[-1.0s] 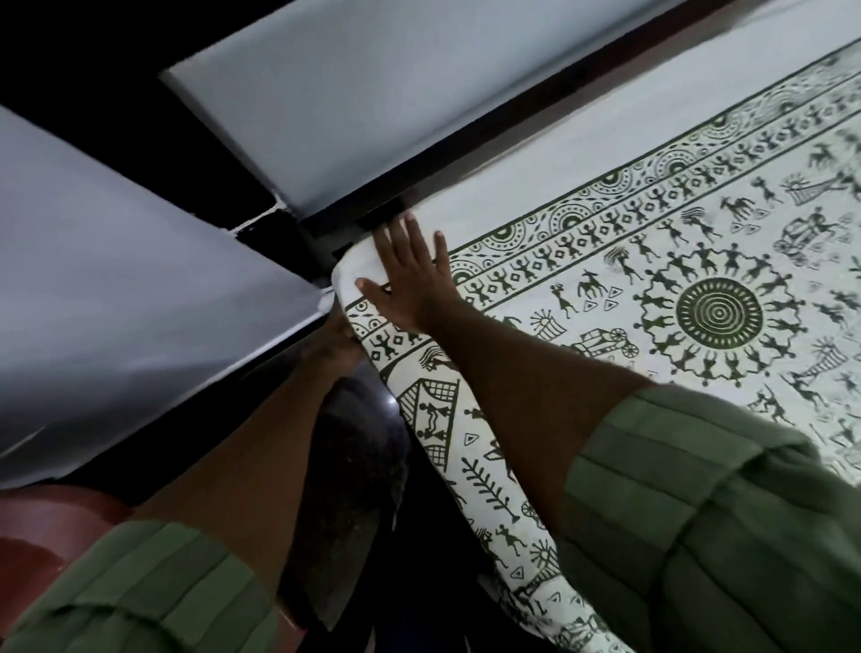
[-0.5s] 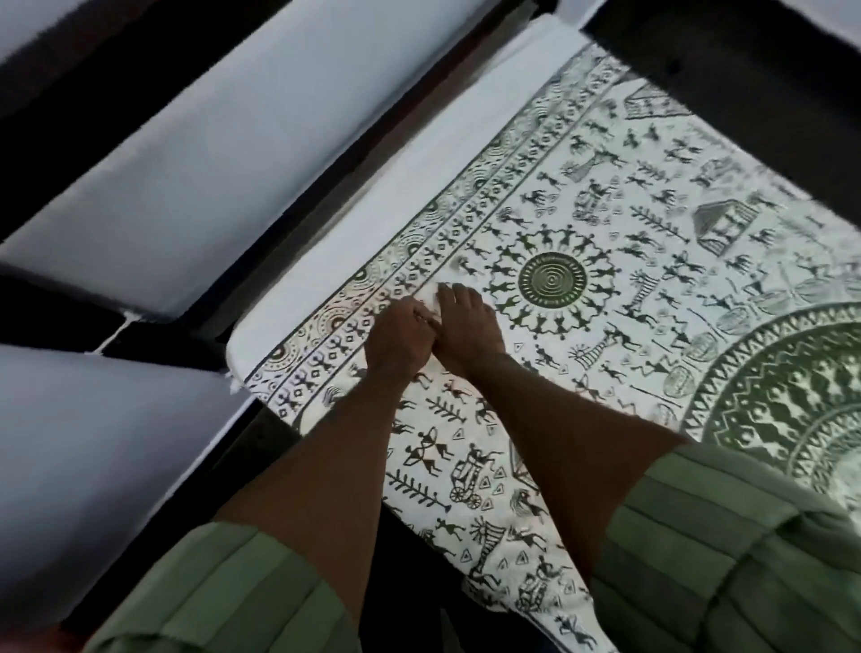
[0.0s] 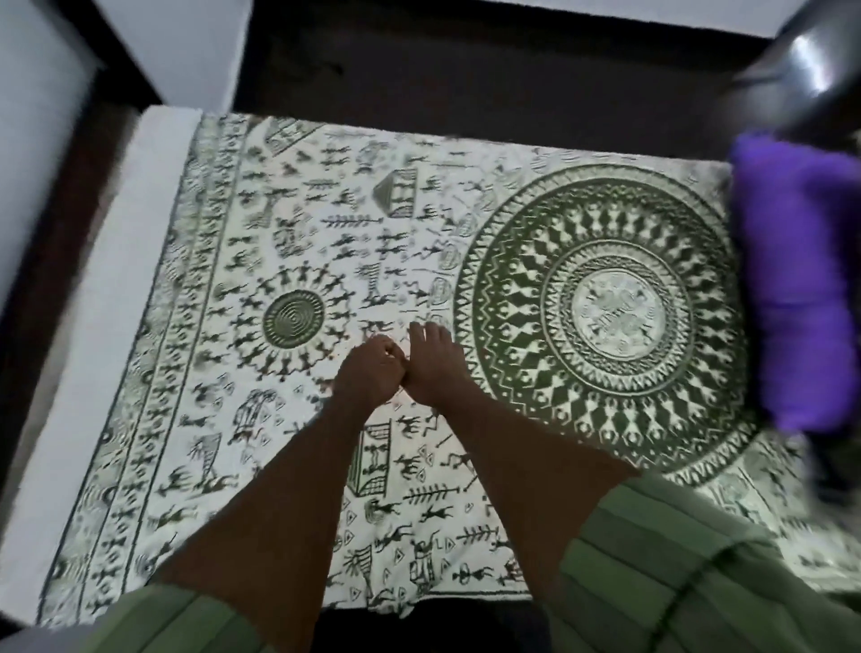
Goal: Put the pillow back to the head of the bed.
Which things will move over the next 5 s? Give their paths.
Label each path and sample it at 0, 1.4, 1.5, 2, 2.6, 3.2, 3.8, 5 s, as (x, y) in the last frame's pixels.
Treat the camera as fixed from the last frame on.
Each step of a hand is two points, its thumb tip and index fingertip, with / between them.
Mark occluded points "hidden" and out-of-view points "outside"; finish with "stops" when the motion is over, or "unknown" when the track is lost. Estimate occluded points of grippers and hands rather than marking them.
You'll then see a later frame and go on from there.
beige striped pillow: hidden outside outside outside outside outside (797, 398) (168, 231)
purple pillow: (805, 283) (805, 283) (805, 283) (805, 283) (779, 305) (706, 347) (549, 438) outside
left hand: (394, 366)/(402, 363) outside outside outside (852, 310)/(765, 310) outside/(828, 309) (737, 357)/(648, 336) (91, 192)/(29, 178)
right hand: (397, 359)/(417, 324) outside outside outside outside outside outside/(854, 325) (201, 184)/(267, 210)

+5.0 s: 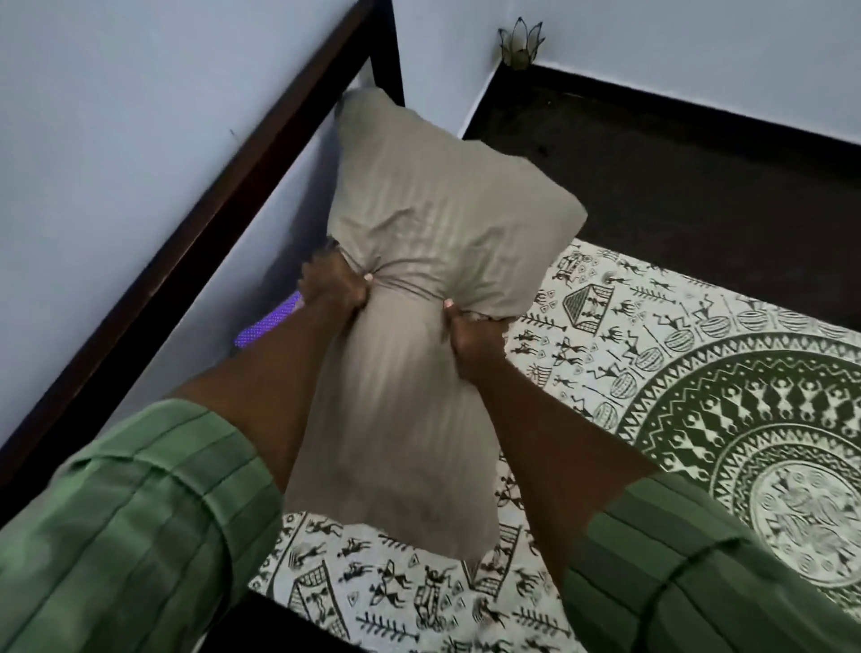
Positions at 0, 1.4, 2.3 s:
beige striped pillow: (410, 316) (311, 451) (302, 475)
purple pillow: (272, 320) (439, 215) (439, 215)
left hand: (372, 275)/(336, 253) (260, 425)/(248, 400) (331, 468)/(309, 442)
right hand: (452, 292)/(483, 312) (364, 475)/(375, 471) (379, 505)/(410, 460)

